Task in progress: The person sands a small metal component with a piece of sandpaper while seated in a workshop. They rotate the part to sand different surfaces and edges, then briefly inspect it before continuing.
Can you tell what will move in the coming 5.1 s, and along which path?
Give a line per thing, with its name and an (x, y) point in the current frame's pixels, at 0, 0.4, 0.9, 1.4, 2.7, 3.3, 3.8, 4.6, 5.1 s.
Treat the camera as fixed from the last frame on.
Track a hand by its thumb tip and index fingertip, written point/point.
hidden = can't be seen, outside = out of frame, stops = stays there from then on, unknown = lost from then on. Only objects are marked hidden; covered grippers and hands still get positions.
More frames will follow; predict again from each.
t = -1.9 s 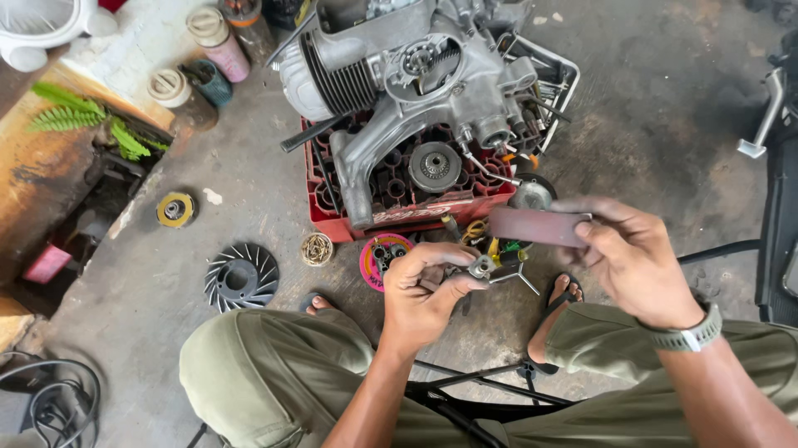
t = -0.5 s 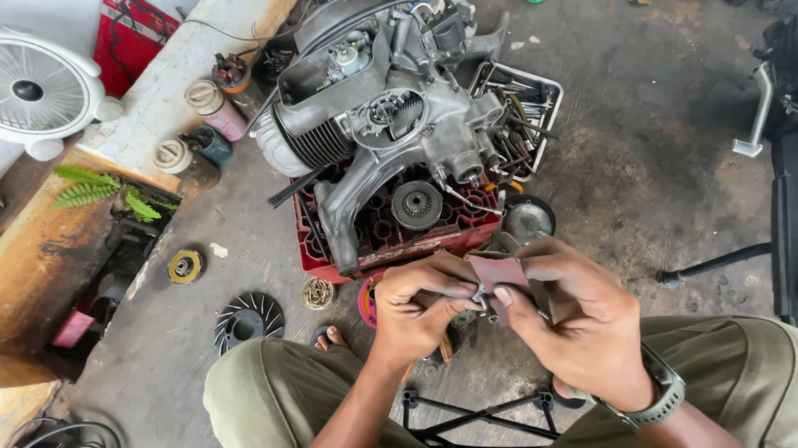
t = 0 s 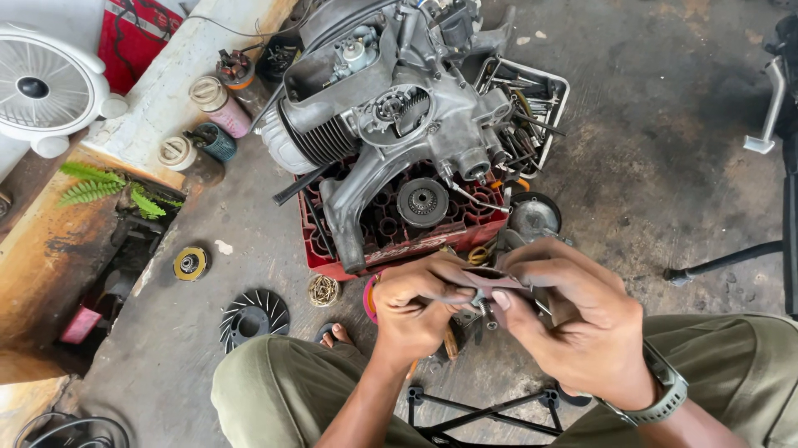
reddish sandpaper piece: (495, 283) (495, 285) (501, 282) (507, 278) (504, 286) (505, 267) (505, 282) stops
left hand: (464, 298)/(462, 304) (474, 296)/(472, 308) (474, 302)/(470, 305) (475, 301)/(467, 307) (476, 303)/(474, 307) (484, 296)/(482, 276) (479, 301)/(466, 294) (475, 301)/(471, 290) (477, 297)/(475, 292)
right hand: (497, 295)/(506, 288) (501, 295)/(511, 283) (511, 298)/(516, 284) (506, 292)/(509, 276) (506, 298)/(510, 285) (509, 283)/(519, 278) (507, 295)/(516, 286) (505, 299)/(512, 288) (504, 301)/(528, 307)

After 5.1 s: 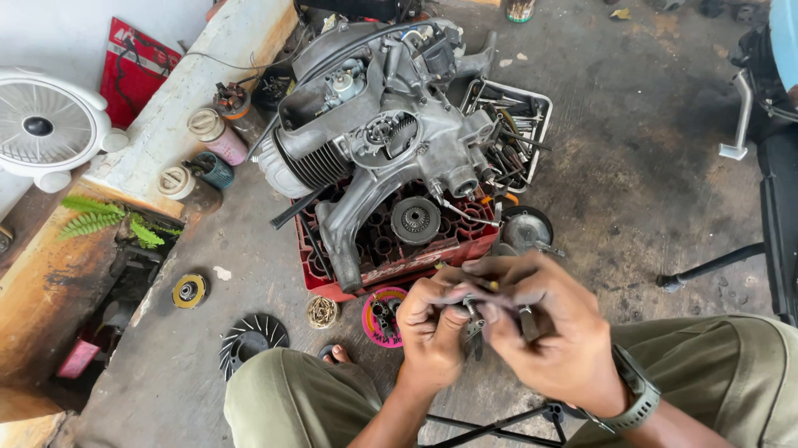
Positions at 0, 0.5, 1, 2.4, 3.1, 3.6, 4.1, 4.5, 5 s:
left hand: (465, 307)/(463, 302) (459, 310)/(462, 301) (460, 312)/(468, 302) (466, 302)/(468, 298) (466, 299)/(473, 288) (466, 291)/(472, 290) (466, 290)/(477, 291) (473, 288)/(484, 288) (475, 288)/(483, 295)
right hand: (486, 308)/(510, 312) (488, 312)/(508, 307) (497, 305)/(504, 300) (499, 299)/(502, 292) (499, 301)/(499, 289) (494, 297)/(497, 286) (498, 294)/(502, 283) stops

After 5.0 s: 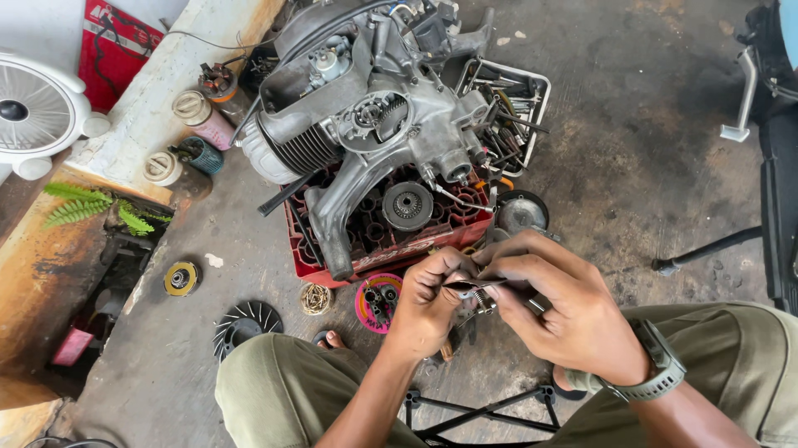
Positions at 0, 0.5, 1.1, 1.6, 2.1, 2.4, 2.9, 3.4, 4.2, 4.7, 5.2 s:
reddish sandpaper piece: (476, 285) (477, 292) (482, 293) (486, 295) (484, 297) (492, 271) (492, 264) (493, 272) (540, 220) (571, 205) (575, 213)
small metal part with spring: (471, 295) (482, 303) (490, 307) (492, 309) (492, 310) (486, 289) (486, 282) (483, 293) (529, 252) (557, 238) (563, 242)
left hand: (462, 281)/(472, 287) (470, 276)/(473, 293) (474, 281)/(472, 302) (478, 286)/(477, 303) (485, 284)/(477, 310) (472, 283)/(490, 275) (474, 279)/(489, 266) (465, 291)/(489, 275) (520, 251)/(507, 248) (553, 234)/(549, 233) (559, 235)/(560, 229)
right hand: (491, 289)/(488, 276) (498, 291)/(484, 279) (497, 294)/(485, 284) (501, 296)/(489, 286) (496, 297)/(486, 287) (498, 278)/(494, 270) (499, 271)/(498, 264) (502, 283)/(499, 269) (552, 229)/(559, 233) (583, 216)/(583, 209) (588, 221)/(584, 214)

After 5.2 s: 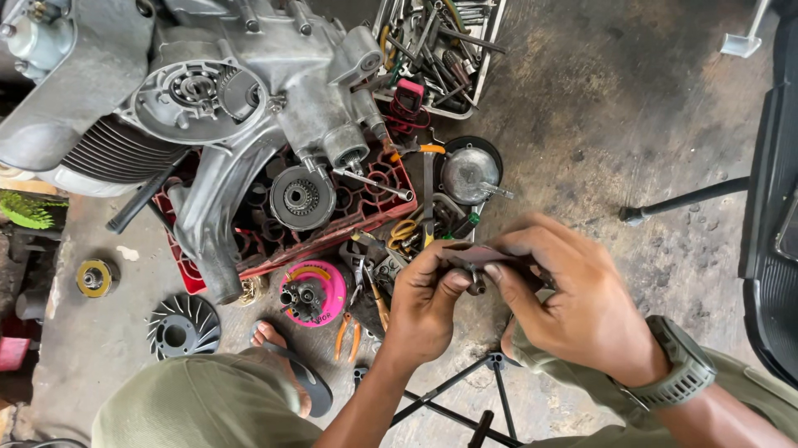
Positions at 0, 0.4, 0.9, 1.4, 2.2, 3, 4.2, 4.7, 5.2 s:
reddish sandpaper piece: (478, 254) (492, 245) (480, 256) (472, 258) (471, 268) (478, 267) (472, 261) (531, 233) (472, 272)
left hand: (465, 274)/(476, 252) (472, 270)/(490, 251) (469, 276)/(484, 257) (470, 272)/(477, 254) (471, 280)/(469, 264) (479, 289)/(483, 264) (470, 293)/(483, 255) (464, 295)/(471, 266) (456, 292)/(457, 255)
right hand: (493, 269)/(492, 254) (504, 257)/(510, 247) (496, 269)/(492, 256) (500, 265)/(493, 241) (491, 274)/(477, 254) (496, 275)/(484, 253) (489, 272)/(470, 257) (531, 250)/(529, 231) (481, 283)/(484, 267)

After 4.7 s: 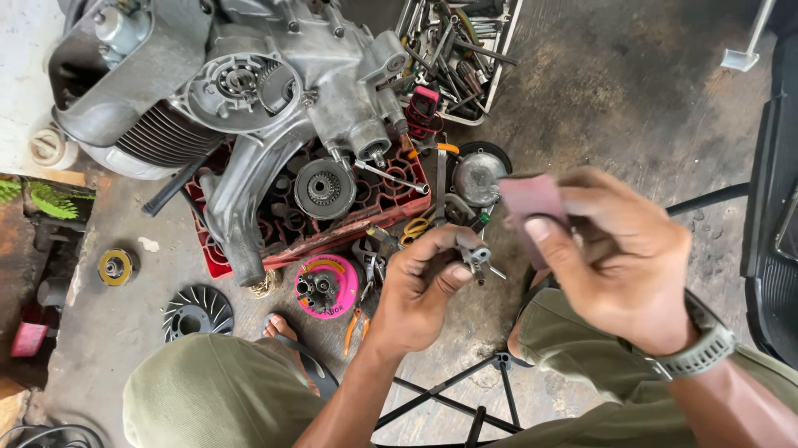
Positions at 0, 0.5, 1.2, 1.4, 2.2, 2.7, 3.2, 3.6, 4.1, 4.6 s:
reddish sandpaper piece: (535, 209) (478, 244) (487, 203) (481, 210) (458, 239) (425, 240) (418, 232) (417, 229) (418, 235) (423, 234)
small metal part with spring: (476, 259) (470, 264) (396, 256) (384, 261) (392, 270) (409, 268) (408, 257) (392, 257) stops
left hand: (469, 270)/(476, 245) (462, 267)/(463, 234) (388, 270)/(379, 252) (382, 271)/(362, 253) (387, 286)/(398, 253) (405, 281)/(413, 249) (398, 268)/(420, 232) (398, 270)/(394, 241) (403, 269)/(399, 251) (402, 270)/(399, 239)
right hand: (535, 226)/(534, 208) (486, 255)/(490, 239) (482, 230)/(493, 185) (475, 232)/(486, 193) (461, 257)/(464, 223) (427, 259)/(430, 234) (419, 251)/(430, 234) (418, 247)/(431, 233) (417, 248)/(417, 232) (424, 244)/(434, 239)

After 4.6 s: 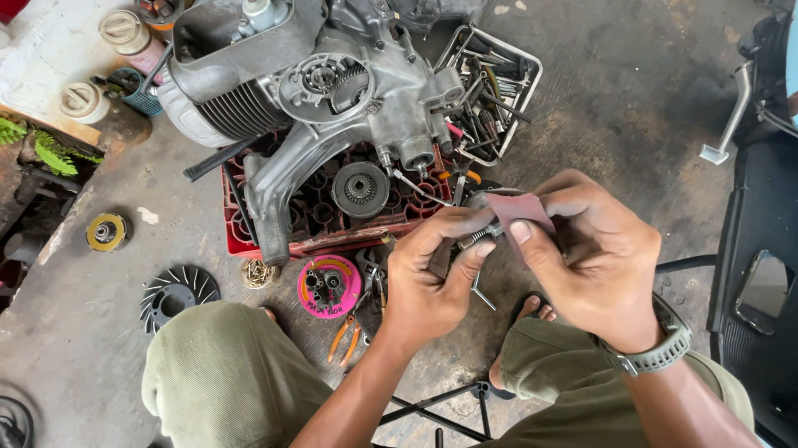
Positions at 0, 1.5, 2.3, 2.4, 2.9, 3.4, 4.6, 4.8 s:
reddish sandpaper piece: (520, 215) (503, 220) (510, 217) (515, 216) (515, 215) (514, 214) (518, 211) (528, 209)
small metal part with spring: (481, 234) (467, 224) (471, 224) (473, 223) (472, 224) (475, 222) (489, 215) (495, 216)
left hand: (488, 245)/(489, 221) (472, 229)/(481, 207) (471, 230)/(479, 208) (472, 227)/(483, 207) (475, 227)/(485, 204) (479, 229)/(486, 201) (486, 233)/(488, 196) (490, 237)/(489, 198)
right hand: (518, 224)/(529, 220) (502, 226)/(524, 235) (508, 221)/(535, 237) (514, 220)/(538, 228) (514, 220)/(538, 224) (511, 217)/(536, 230) (513, 217)/(537, 235) (524, 217)/(545, 233)

